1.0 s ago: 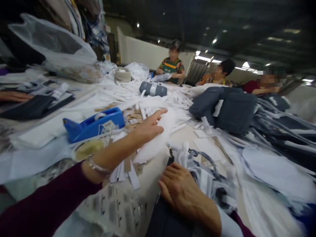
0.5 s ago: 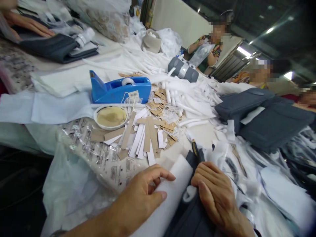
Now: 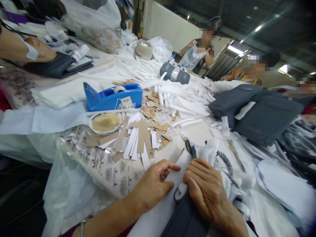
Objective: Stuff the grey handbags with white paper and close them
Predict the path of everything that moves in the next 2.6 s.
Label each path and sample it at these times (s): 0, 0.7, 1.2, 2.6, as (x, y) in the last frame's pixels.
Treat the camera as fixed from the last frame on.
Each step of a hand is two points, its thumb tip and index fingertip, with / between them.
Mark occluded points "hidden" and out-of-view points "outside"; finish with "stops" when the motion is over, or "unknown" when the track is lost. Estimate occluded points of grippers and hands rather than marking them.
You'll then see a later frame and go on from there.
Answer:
white foam sheet: (163, 204) (149, 203) (160, 190) (167, 181)
grey handbag: (193, 217) (181, 224) (180, 226) (192, 225)
left hand: (171, 188)/(180, 171) (124, 223)/(156, 218) (150, 209)/(156, 212) (181, 214)/(173, 169)
right hand: (188, 179)/(188, 192) (169, 175)/(174, 187) (177, 184)/(177, 192) (169, 184)/(174, 190)

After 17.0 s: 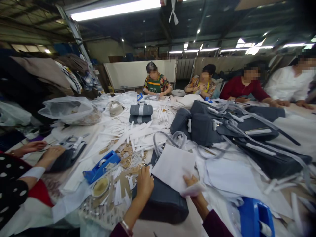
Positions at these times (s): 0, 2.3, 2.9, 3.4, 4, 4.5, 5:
grey wrapped strap: (160, 140) (160, 140) (160, 157) (171, 147) (158, 171) (143, 160) (150, 165)
left hand: (153, 179)/(154, 169) (164, 183)/(166, 172) (159, 149)/(163, 152) (171, 165)/(174, 167) (147, 157)/(160, 168) (148, 171)/(150, 168) (158, 178)/(159, 170)

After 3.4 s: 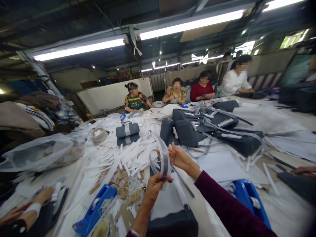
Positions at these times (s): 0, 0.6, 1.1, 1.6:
grey wrapped strap: (163, 160) (157, 188) (141, 183) (149, 185)
left hand: (167, 177)/(170, 178) (144, 178)/(157, 185) (147, 192)/(149, 188) (158, 195)/(158, 186)
right hand: (169, 145)/(163, 152) (156, 167)/(146, 172) (167, 186)/(162, 188) (165, 192)/(163, 197)

